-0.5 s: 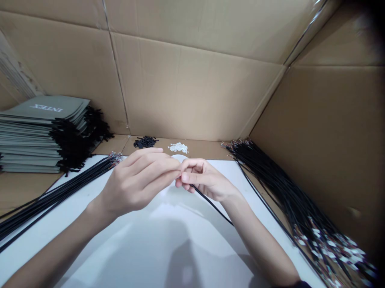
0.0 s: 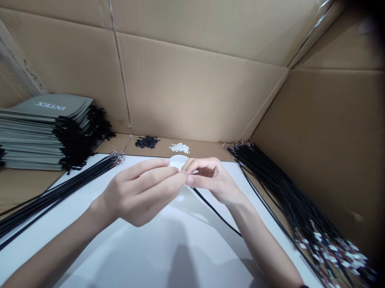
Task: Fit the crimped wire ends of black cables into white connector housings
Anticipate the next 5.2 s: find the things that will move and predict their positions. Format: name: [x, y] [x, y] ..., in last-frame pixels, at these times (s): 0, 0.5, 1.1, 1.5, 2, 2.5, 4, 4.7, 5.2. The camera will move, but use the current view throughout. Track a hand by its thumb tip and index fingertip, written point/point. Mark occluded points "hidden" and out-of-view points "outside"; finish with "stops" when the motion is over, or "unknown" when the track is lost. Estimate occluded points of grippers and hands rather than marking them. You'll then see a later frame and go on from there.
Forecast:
black cable with crimped wire ends: [215, 211] [225, 212] [190, 177] [192, 181] [192, 183] [192, 185] [226, 226] [222, 228] [216, 224]
left hand: [172, 182]/[191, 191] [178, 166]/[184, 166] [188, 173]/[174, 168] [191, 175]/[175, 173] [193, 178]/[175, 175] [194, 181]/[176, 175] [190, 185]/[175, 174] [185, 185]/[173, 175] [187, 181]/[169, 175]
right hand: [184, 180]/[186, 182] [184, 175]/[188, 180] [197, 179]/[195, 189] [196, 182]/[197, 191] [197, 185]/[197, 194] [198, 186]/[197, 195] [194, 187]/[191, 194] [191, 187]/[189, 196] [191, 184]/[187, 191]

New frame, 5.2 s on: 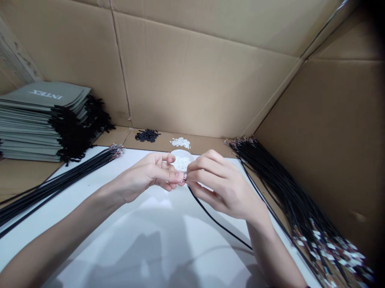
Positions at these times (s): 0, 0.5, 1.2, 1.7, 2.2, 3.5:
black cable with crimped wire ends: [217, 222] [211, 211] [203, 188] [209, 197] [216, 207] hidden
small white connector housing: [183, 176] [180, 163] [178, 166] [181, 173] [182, 166] [176, 173]
left hand: [187, 177]/[169, 169] [184, 169]/[161, 152] [182, 174]/[158, 154] [186, 181]/[161, 160] [184, 171]/[165, 156] [175, 171]/[178, 170]
right hand: [191, 180]/[187, 187] [185, 170]/[184, 170] [183, 170]/[187, 175] [181, 174]/[192, 180] [186, 164]/[188, 171] [178, 174]/[182, 175]

